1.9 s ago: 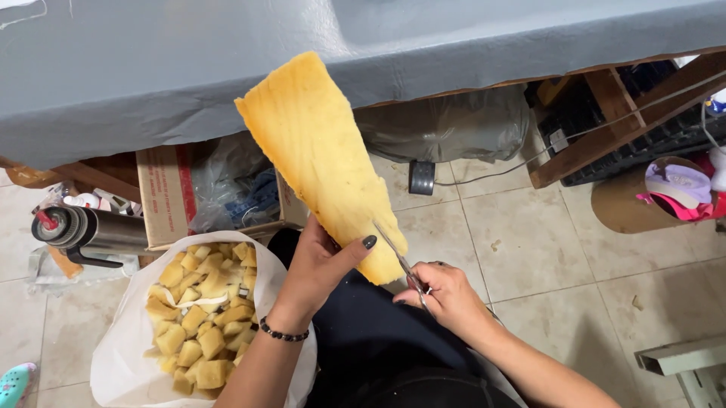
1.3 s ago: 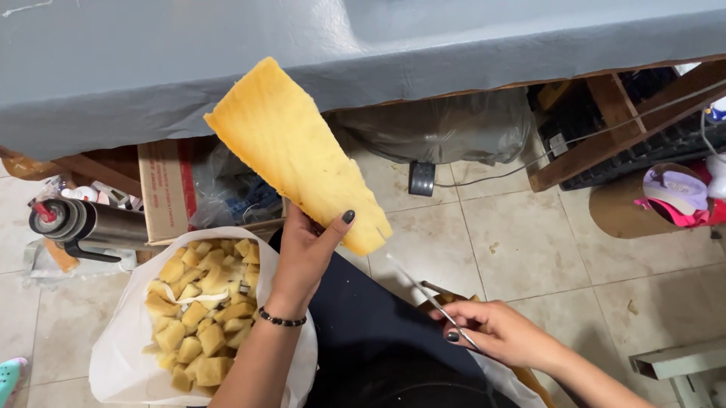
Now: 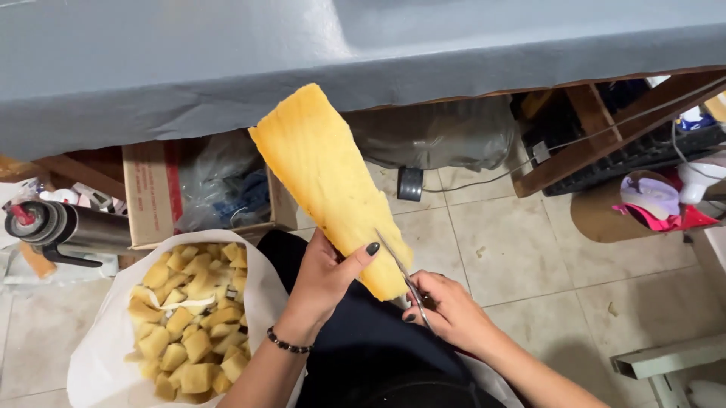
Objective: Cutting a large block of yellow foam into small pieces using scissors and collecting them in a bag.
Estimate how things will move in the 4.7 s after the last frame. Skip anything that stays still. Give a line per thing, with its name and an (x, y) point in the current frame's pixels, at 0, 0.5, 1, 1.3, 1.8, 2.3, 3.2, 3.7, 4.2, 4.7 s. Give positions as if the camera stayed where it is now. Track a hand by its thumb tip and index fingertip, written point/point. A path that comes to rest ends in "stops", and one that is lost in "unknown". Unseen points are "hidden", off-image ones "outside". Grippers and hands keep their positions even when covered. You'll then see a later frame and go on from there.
large yellow foam block: (329, 187) (332, 183) (346, 212) (344, 209) (337, 207) (306, 188) (339, 149) (434, 176) (272, 109) outside
metal scissors: (408, 281) (410, 278) (410, 287) (407, 286) (411, 294) (438, 253) (320, 0) stops
small yellow foam strip: hidden hidden hidden hidden hidden hidden hidden hidden (491, 179) (432, 156)
left hand: (375, 246)/(369, 218) (374, 246)/(363, 209) (377, 254)/(370, 227) (372, 254)/(367, 225) (361, 245)/(348, 208) (336, 223)/(307, 179) (343, 193)/(327, 170) (381, 238)/(350, 227) (205, 156)/(190, 140) (373, 171)/(348, 99)
right hand: (400, 310)/(419, 305) (402, 305)/(418, 301) (402, 315)/(409, 303) (397, 318)/(407, 299) (408, 324)/(419, 316) (459, 300)/(446, 259) (360, 212)/(375, 196) (406, 241)/(422, 237) (498, 191)/(497, 177) (420, 180)/(419, 138)

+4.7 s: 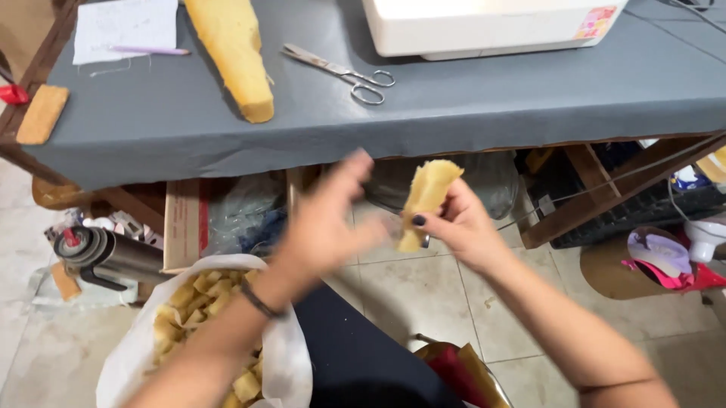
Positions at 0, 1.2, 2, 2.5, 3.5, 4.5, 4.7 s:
small yellow foam strip: (427, 202) (381, 358) (370, 300) (363, 292) (325, 342) outside outside
left hand: (375, 211)/(357, 153) (400, 350)/(379, 279) (369, 325)/(354, 259) (367, 316)/(352, 252) (322, 381)/(347, 312) outside outside
right hand: (416, 221)/(416, 186) (402, 204)/(348, 171) (344, 225)/(336, 189) (332, 227)/(332, 193) (305, 182)/(295, 165) unknown

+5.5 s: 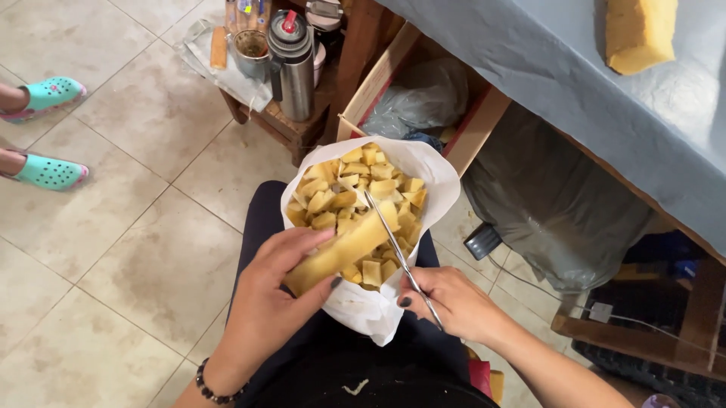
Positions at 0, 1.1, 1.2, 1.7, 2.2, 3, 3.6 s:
metal scissors: (403, 261) (397, 267) (398, 266) (406, 281) (400, 269) (408, 279) (397, 288)
small yellow foam strip: (343, 247) (344, 243) (345, 245) (366, 248) (337, 246) (357, 243) (389, 246)
left hand: (332, 282)/(332, 235) (329, 272)/(330, 241) (328, 271)/(329, 241) (357, 268)/(358, 239) (335, 263)/(336, 235) (344, 267)/(351, 250) (369, 264)/(378, 261)
right hand: (402, 297)/(409, 303) (395, 299)/(403, 312) (395, 300)/(409, 315) (410, 320)/(410, 316) (401, 308)/(411, 317) (403, 310)/(412, 317) (399, 326)/(406, 321)

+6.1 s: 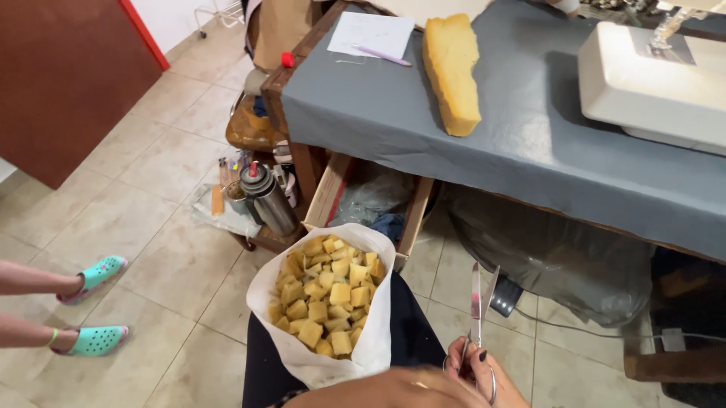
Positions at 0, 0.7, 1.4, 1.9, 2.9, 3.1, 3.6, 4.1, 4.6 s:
large yellow foam block: (453, 70) (453, 70) (453, 70) (453, 70) (472, 63) (474, 63) (249, 226) (210, 254) (215, 254)
metal scissors: (479, 331) (483, 312) (475, 315) (456, 326) (497, 333) (503, 326) (395, 370) (333, 386) (324, 391)
rectangular biscuit: hidden (399, 103) hidden hidden (352, 80) stops
left hand: outside (378, 108)/(384, 103) (355, 222)/(363, 225) (335, 297)/(335, 282) (470, 103)/(458, 105) (463, 130)/(453, 101) (338, 306)/(335, 312) (305, 342)/(307, 311) (301, 343)/(300, 305)
right hand: (479, 344)/(456, 369) (479, 333)/(456, 355) (478, 339)/(456, 366) (462, 344)/(444, 374) (472, 362)/(486, 368) (483, 349)/(477, 351) outside/(404, 367) outside/(389, 396) outside/(387, 400)

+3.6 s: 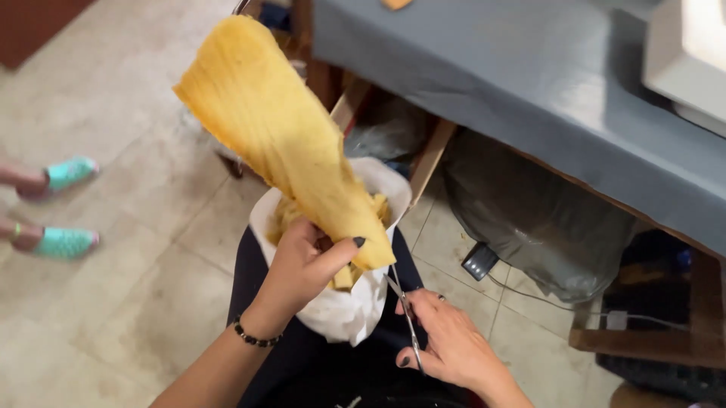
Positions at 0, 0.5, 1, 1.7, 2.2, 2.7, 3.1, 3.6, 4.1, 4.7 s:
large yellow foam block: (278, 136) (244, 156) (256, 155) (269, 160) (289, 159) (299, 161) (308, 171) (318, 174) (230, 149) (329, 153)
metal scissors: (407, 314) (384, 312) (381, 314) (390, 319) (397, 323) (384, 329) (391, 322) (397, 323) (533, 132) (547, 63)
left hand: (354, 243)/(351, 249) (318, 274)/(320, 243) (312, 274)/(313, 237) (324, 283)/(319, 246) (328, 287)/(330, 240) (332, 288)/(329, 243) (344, 299)/(342, 259) (337, 294)/(342, 261) (285, 255)/(283, 223) (318, 242)/(324, 196)
right hand: (391, 355)/(401, 312) (361, 348)/(384, 337) (357, 350)/(383, 340) (377, 351)/(398, 347) (386, 351)/(402, 354) (374, 377)/(393, 358) (376, 354)/(402, 350) (380, 357)/(411, 348) (545, 178)/(547, 174) (327, 262)/(337, 252)

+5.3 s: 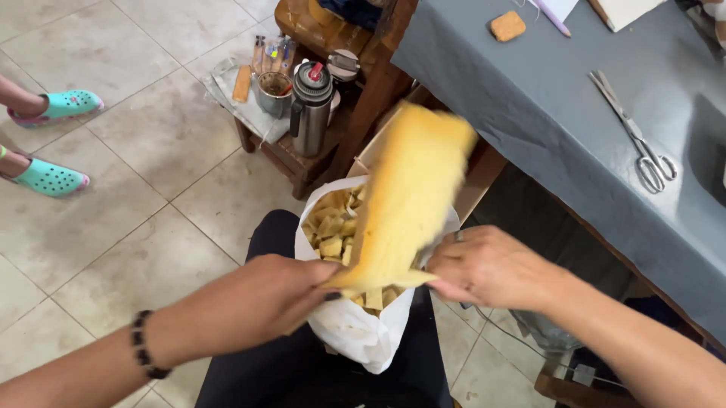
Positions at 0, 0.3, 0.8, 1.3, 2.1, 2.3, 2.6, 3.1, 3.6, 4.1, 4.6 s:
large yellow foam block: (408, 198) (303, 226) (564, 74) (584, 52) stops
metal scissors: (634, 131) (634, 131) (634, 131) (634, 131) (646, 170) (659, 179) (669, 210) (403, 339) (391, 310) (392, 326) (403, 322)
small yellow foam strip: (417, 278) (507, 226) (492, 245) (577, 273) (354, 276) (361, 263) (342, 260) (368, 280) (347, 279) (356, 291) (335, 276)
left hand: (340, 298)/(331, 299) (216, 264)/(250, 256) (527, 146)/(507, 149) (569, 288)/(579, 232) (333, 293)/(337, 265) (340, 283)/(345, 249) (326, 288)/(326, 251) (346, 298)/(358, 272) (331, 301)/(338, 272) (359, 305)/(360, 284) (342, 281)/(348, 266)
right hand: (427, 283)/(441, 285) (513, 249)/(531, 248) (471, 271)/(478, 262) (532, 279)/(527, 257) (679, 221)/(667, 193) (673, 237)/(690, 210) (673, 266)/(691, 240) (401, 373)/(402, 366) (386, 349)/(403, 358) (399, 381)/(402, 375) (398, 366)/(415, 372)

